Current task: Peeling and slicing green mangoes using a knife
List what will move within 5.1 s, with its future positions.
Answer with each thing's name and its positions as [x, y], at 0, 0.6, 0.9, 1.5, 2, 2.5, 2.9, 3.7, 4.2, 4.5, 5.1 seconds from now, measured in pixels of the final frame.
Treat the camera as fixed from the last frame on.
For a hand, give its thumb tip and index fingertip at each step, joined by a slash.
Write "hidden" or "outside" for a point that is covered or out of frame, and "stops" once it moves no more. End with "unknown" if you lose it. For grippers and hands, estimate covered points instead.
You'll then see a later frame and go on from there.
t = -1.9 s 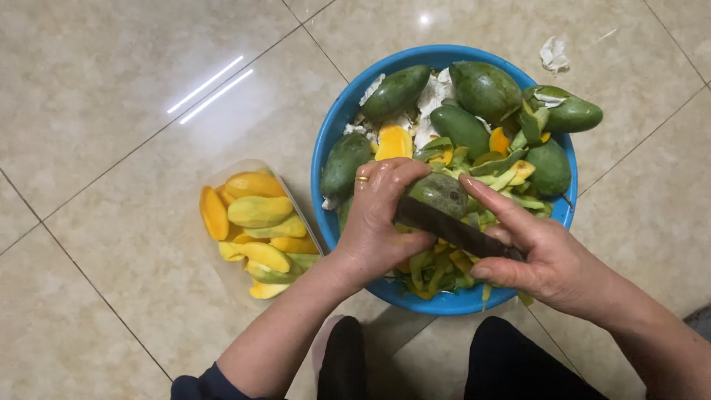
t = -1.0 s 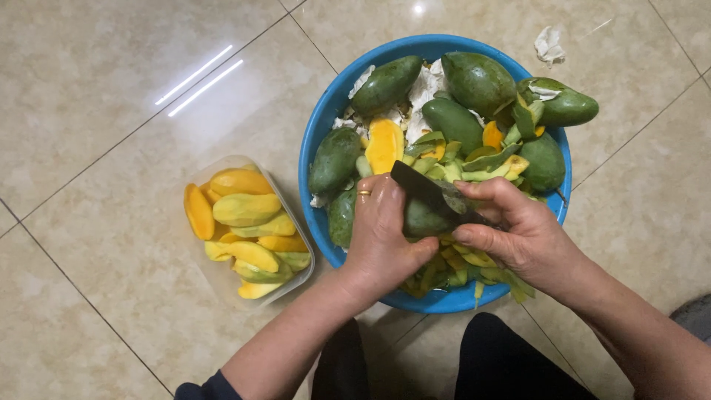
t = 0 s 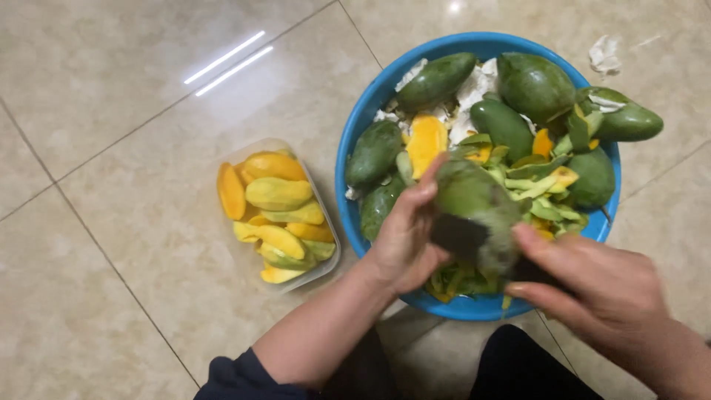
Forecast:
green mango: [471, 207] [464, 210] [465, 221] [471, 227] [468, 233] [462, 223] [452, 207] [445, 207] [459, 212] [463, 218] [528, 277]
dark-bladed knife: [520, 263] [506, 251] [515, 253] [514, 240] [516, 238] [573, 225] [553, 245] [501, 268] [506, 245] [507, 236] [502, 218]
left hand: [430, 189]/[453, 152] [432, 168]/[464, 172] [445, 169]/[462, 171] [448, 184]/[465, 188] [449, 192]/[462, 195] [443, 189]/[463, 170] [431, 171]/[445, 165] [419, 172]/[439, 177] [439, 179]/[444, 168] [437, 181]/[457, 178] [522, 243]/[533, 226]
right hand: [518, 290]/[521, 227] [500, 283]/[496, 233] [506, 285]/[511, 202] [501, 268]/[504, 191] [505, 262]/[505, 195] [573, 203]/[555, 178] [551, 241]/[526, 183] [492, 295]/[486, 217] [491, 263]/[494, 196] [493, 256]/[494, 191] [518, 191]/[503, 167]

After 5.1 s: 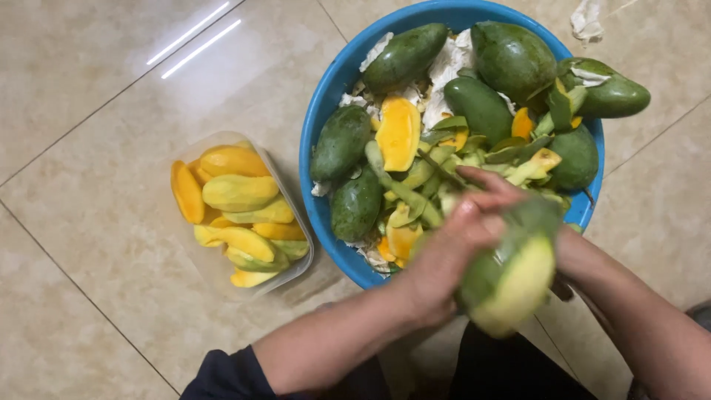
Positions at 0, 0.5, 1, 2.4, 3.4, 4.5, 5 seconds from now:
green mango: [511, 267] [420, 214] [443, 240] [391, 189] [399, 221] [407, 199] [409, 204]
dark-bladed knife: [483, 202] [494, 235] hidden [444, 253] [445, 225] [443, 287] [433, 259]
left hand: [503, 233]/[515, 211] [394, 181]/[419, 165] [429, 210]/[439, 189] [357, 165]/[374, 154] [379, 197]/[394, 179] [384, 172]/[400, 155] [384, 175]/[405, 175]
right hand: [498, 173]/[482, 148] [486, 256]/[476, 192] [453, 151]/[435, 127] [422, 276]/[431, 203] [439, 244]/[438, 179] [425, 314]/[435, 231] [419, 273]/[432, 216]

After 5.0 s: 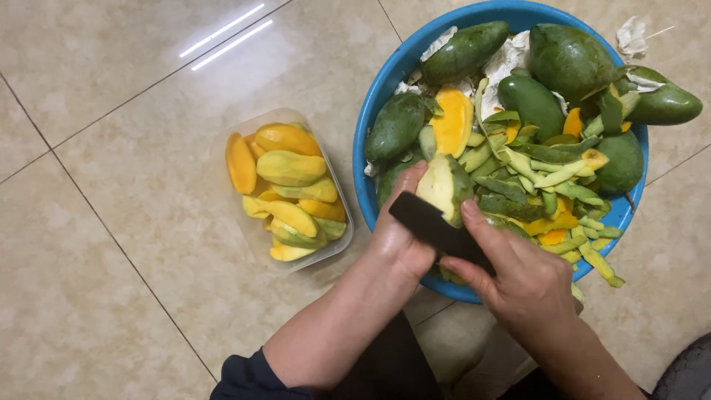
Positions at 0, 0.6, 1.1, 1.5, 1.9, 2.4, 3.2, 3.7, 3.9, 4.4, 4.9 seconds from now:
green mango: [442, 196] [449, 199] [441, 209] [443, 210] [440, 212] [453, 214] [439, 186] [450, 195] [441, 193] [440, 193] [444, 208]
dark-bladed knife: [467, 248] [480, 232] [483, 231] [477, 207] [478, 204] [517, 224] [484, 259] [486, 242] [481, 247] [477, 238] [475, 196]
left hand: [421, 166]/[441, 168] [431, 173]/[437, 157] [433, 179]/[438, 161] [438, 185]/[438, 161] [430, 188]/[439, 163] [441, 186]/[464, 160] [420, 163]/[430, 147] [438, 173]/[449, 156] [426, 172]/[437, 153] [425, 172]/[434, 152] [431, 188]/[439, 171]
right hand: [450, 262]/[470, 206] [461, 260]/[478, 185] [471, 254]/[476, 186] [474, 224]/[477, 169] [476, 226]/[480, 171] [536, 176]/[523, 241] [470, 286]/[483, 217] [470, 269]/[488, 196] [472, 275]/[482, 204] [469, 263]/[480, 192] [470, 208]/[472, 158]

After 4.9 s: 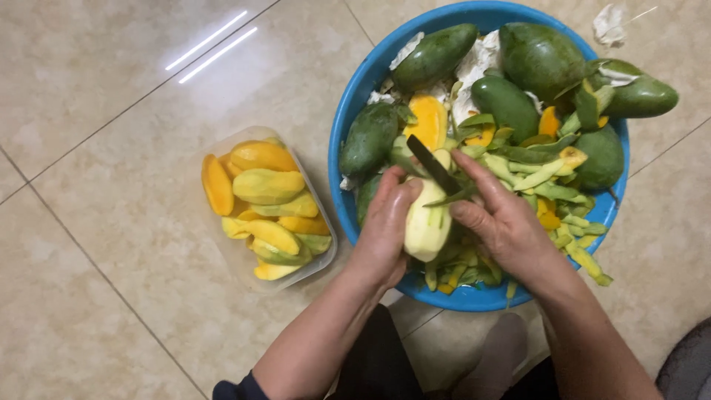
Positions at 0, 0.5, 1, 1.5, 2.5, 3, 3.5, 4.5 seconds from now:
green mango: [429, 208] [458, 251] [412, 184] [429, 205] [417, 189] [413, 183] [411, 191] [428, 193]
dark-bladed knife: [459, 193] [484, 177] [465, 248] [496, 214] [451, 260] [449, 236] [457, 222] [510, 234]
left hand: [414, 188]/[422, 170] [453, 222]/[467, 193] [390, 163]/[406, 143] [414, 183]/[432, 157] [400, 162]/[423, 161] [395, 160]/[413, 146] [395, 169]/[410, 153] [407, 166]/[428, 147]
right hand: [453, 207]/[455, 155] [488, 151]/[470, 146] [457, 278]/[465, 206] [491, 212]/[479, 165] [435, 288]/[442, 218] [436, 268]/[445, 190] [451, 256]/[461, 190] [535, 197]/[469, 188]

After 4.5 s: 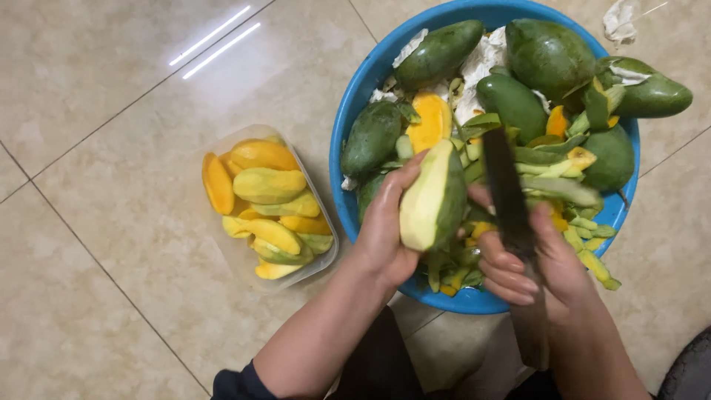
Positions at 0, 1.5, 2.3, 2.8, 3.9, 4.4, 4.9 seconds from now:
green mango: [433, 197] [432, 193] [430, 199] [431, 201] [441, 224] [419, 208] [425, 187]
dark-bladed knife: [518, 239] [478, 240] [481, 222] [479, 211] [506, 218] [462, 214] [494, 227]
left hand: [413, 170]/[434, 150] [410, 168]/[431, 151] [420, 175]/[436, 151] [415, 180]/[435, 155] [435, 208]/[453, 180] [404, 185]/[423, 163] [409, 164]/[423, 159]
right hand: [543, 201]/[475, 192] [477, 273]/[482, 199] [481, 256]/[481, 191] [479, 243]/[478, 184] [507, 216]/[493, 161] [455, 235]/[457, 177] [483, 255]/[484, 190]

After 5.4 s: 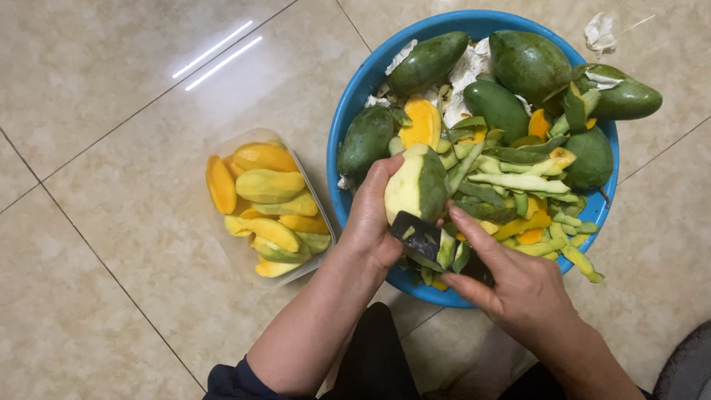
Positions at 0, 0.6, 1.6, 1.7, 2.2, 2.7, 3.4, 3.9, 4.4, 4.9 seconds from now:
green mango: [417, 190] [421, 193] [424, 212] [432, 218] [430, 213] [418, 192] [426, 197] [418, 204] stops
dark-bladed knife: [464, 261] [461, 221] [473, 213] [478, 212] [518, 254] [464, 263] [463, 222] [462, 213] [497, 224] [474, 222]
left hand: [396, 161]/[424, 163] [403, 171]/[413, 152] [407, 190]/[427, 172] [421, 197]/[435, 179] [412, 184]/[449, 159] [395, 165]/[415, 159] [410, 183]/[416, 148] [397, 188]/[413, 164] [402, 190]/[424, 165] [400, 192]/[417, 164]
right hand: [452, 283]/[458, 214] [446, 245]/[454, 180] [469, 225]/[462, 180] [470, 206]/[462, 168] [539, 198]/[485, 221] [447, 292]/[454, 220] [449, 244]/[460, 181] [450, 232]/[454, 177] [492, 208]/[466, 176] [467, 239]/[475, 186]

